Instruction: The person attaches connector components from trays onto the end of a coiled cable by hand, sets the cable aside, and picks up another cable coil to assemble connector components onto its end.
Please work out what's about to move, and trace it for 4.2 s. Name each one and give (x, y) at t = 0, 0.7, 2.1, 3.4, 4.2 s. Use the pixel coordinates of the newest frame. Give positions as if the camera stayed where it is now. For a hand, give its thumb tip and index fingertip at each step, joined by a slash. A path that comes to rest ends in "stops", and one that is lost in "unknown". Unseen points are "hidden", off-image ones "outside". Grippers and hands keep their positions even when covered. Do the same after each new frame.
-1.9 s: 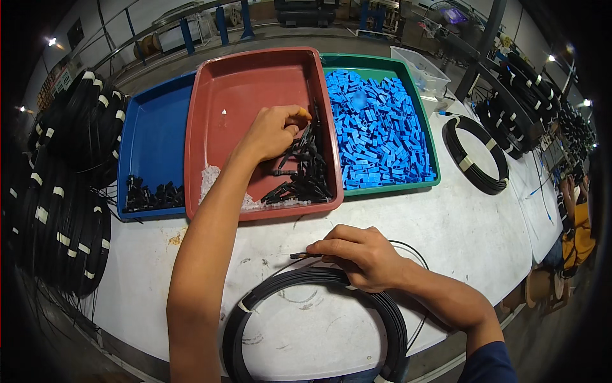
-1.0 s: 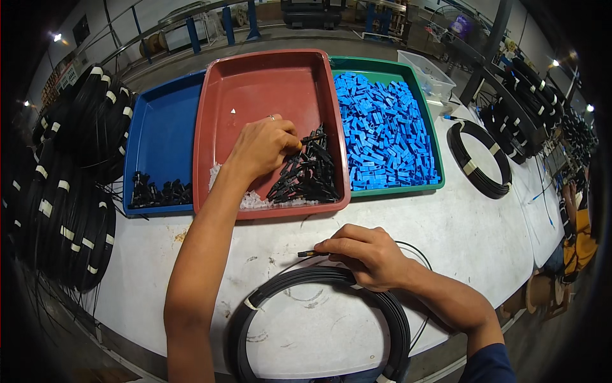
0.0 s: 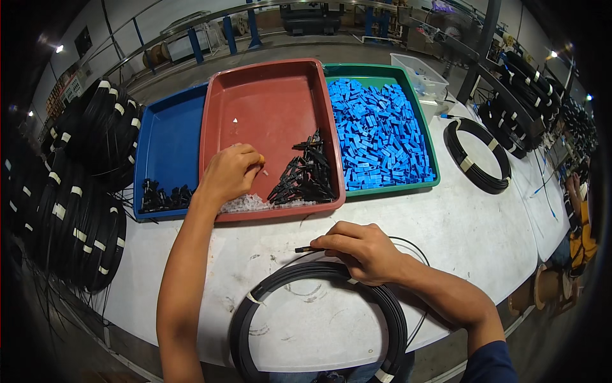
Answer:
small clear plastic cap: (264, 171) (257, 201) (308, 234) (299, 256) (301, 259)
left hand: (256, 169)/(260, 163) (254, 202)/(256, 194) (294, 237)/(293, 229) (303, 264)/(294, 241) (308, 270)/(294, 255)
right hand: (339, 255)/(316, 243) (338, 256)/(316, 243) (344, 241)/(323, 229) (339, 247)/(331, 241) (343, 254)/(333, 247)

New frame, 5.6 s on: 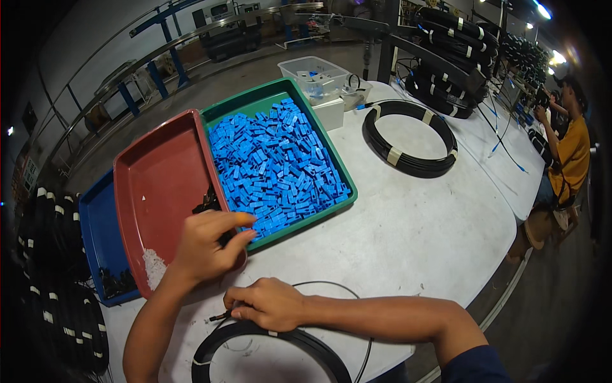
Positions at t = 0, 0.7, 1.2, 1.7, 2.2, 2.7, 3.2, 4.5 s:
coiled black cable with connector end: (260, 327) (260, 329) (247, 322) stops
blue connector housing: hidden hidden (174, 283) (181, 296) (189, 309) (195, 307) hidden (195, 305)
left hand: (249, 234)/(249, 220) (289, 194)/(294, 184) (168, 285)/(168, 279) (202, 316)/(207, 301) (224, 316)/(218, 308) (218, 314)/(213, 317) (216, 313)/(213, 307) (205, 312)/(193, 296)
right hand: (234, 314)/(233, 307) (235, 315)/(234, 306) (242, 301)/(234, 291) (263, 301)/(232, 300) (274, 309)/(228, 307) (275, 313)/(228, 312) (275, 310)/(226, 309) (271, 303)/(227, 300)

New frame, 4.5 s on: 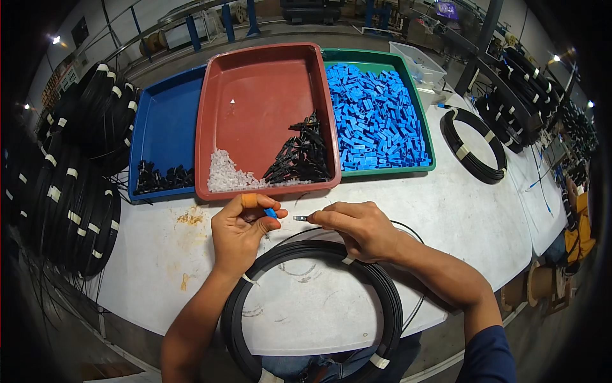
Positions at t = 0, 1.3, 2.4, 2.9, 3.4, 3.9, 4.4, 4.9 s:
blue connector housing: (271, 213) (279, 222) (289, 232) (290, 227) (292, 244) (293, 246) (298, 244) hidden
left hand: (281, 222)/(271, 203) (290, 228)/(279, 217) (303, 243)/(290, 226) (295, 235)/(286, 207) (298, 247)/(287, 223) (302, 250)/(278, 198) (307, 249)/(292, 200) (305, 245)/(303, 236)
right hand: (341, 235)/(308, 216) (338, 237)/(311, 219) (323, 236)/(318, 226) (331, 226)/(326, 219) (337, 237)/(332, 235) (330, 234)/(334, 239) (335, 243)/(330, 235) (329, 240)/(325, 233)

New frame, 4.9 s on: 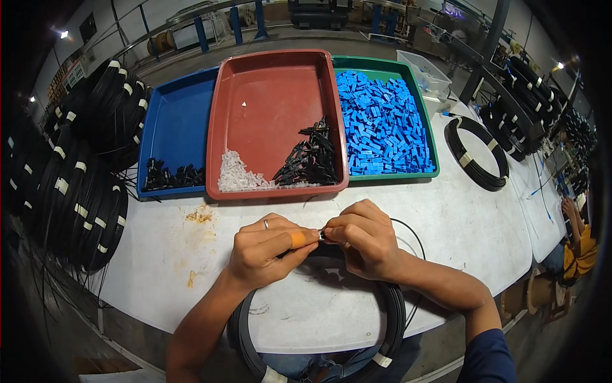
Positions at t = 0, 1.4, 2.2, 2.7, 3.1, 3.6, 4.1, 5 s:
left hand: (313, 245)/(312, 236) (313, 254)/(310, 249) (314, 254)/(312, 249) (312, 251)/(307, 249) stops
right hand: (336, 241)/(333, 233) (335, 250)/(331, 242) (327, 250)/(327, 240) (330, 243)/(326, 236) (328, 249)/(324, 240) (335, 242)/(326, 234) stops

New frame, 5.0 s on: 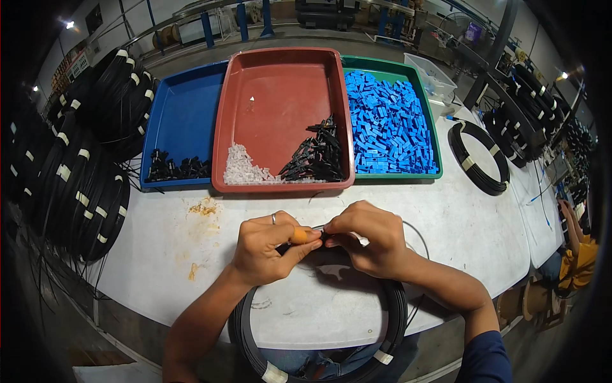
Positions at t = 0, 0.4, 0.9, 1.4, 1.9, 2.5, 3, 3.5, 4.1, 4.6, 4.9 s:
coiled black cable with connector end: (323, 249) (324, 250) (324, 247) (376, 292) (382, 294) (377, 292) (383, 296) (384, 297) (323, 252) stops
left hand: (316, 244)/(313, 240) (316, 248)/(314, 246) (313, 246)/(313, 241) (300, 243)/(294, 239) (299, 245)/(299, 246) (298, 244)/(298, 246) (301, 244)/(297, 244) (300, 245)/(298, 244) (313, 245)/(308, 241) (319, 250)/(313, 251) (316, 247)/(309, 245)
right hand: (336, 239)/(330, 231) (334, 241)/(329, 232) (334, 242)/(329, 231) (320, 244)/(320, 234) (317, 250)/(315, 241) (317, 245)/(315, 240) (316, 251)/(321, 242) (314, 249)/(315, 238) (332, 242)/(332, 237) (338, 252)/(337, 246) (336, 243)/(334, 238)

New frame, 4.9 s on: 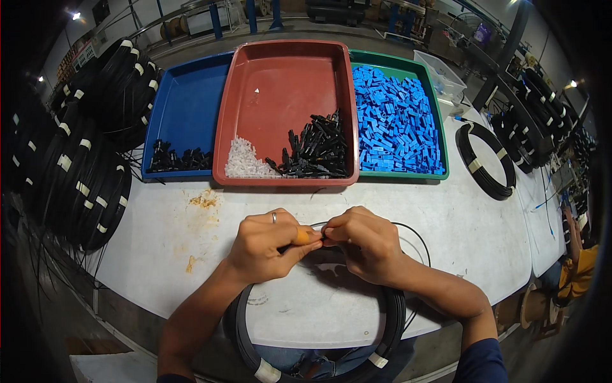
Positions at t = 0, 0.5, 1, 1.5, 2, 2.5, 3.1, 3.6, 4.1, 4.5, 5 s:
left hand: (316, 245)/(309, 242) (318, 242)/(312, 244) (315, 239)/(309, 238) (318, 244)/(312, 239) (318, 241)/(311, 245) (313, 237)/(307, 231) (317, 245)/(310, 243) (317, 240)/(307, 248) (315, 245)/(306, 240) (314, 239)/(306, 247) (307, 245)/(307, 218)
right hand: (337, 242)/(335, 236) (334, 247)/(337, 239) (331, 238)/(332, 233) (335, 248)/(335, 235) (340, 242)/(334, 234) (334, 238)/(333, 227) (334, 254)/(335, 239) (339, 244)/(337, 237) (333, 246)/(334, 235) (337, 246)/(334, 238) (322, 242)/(321, 215)

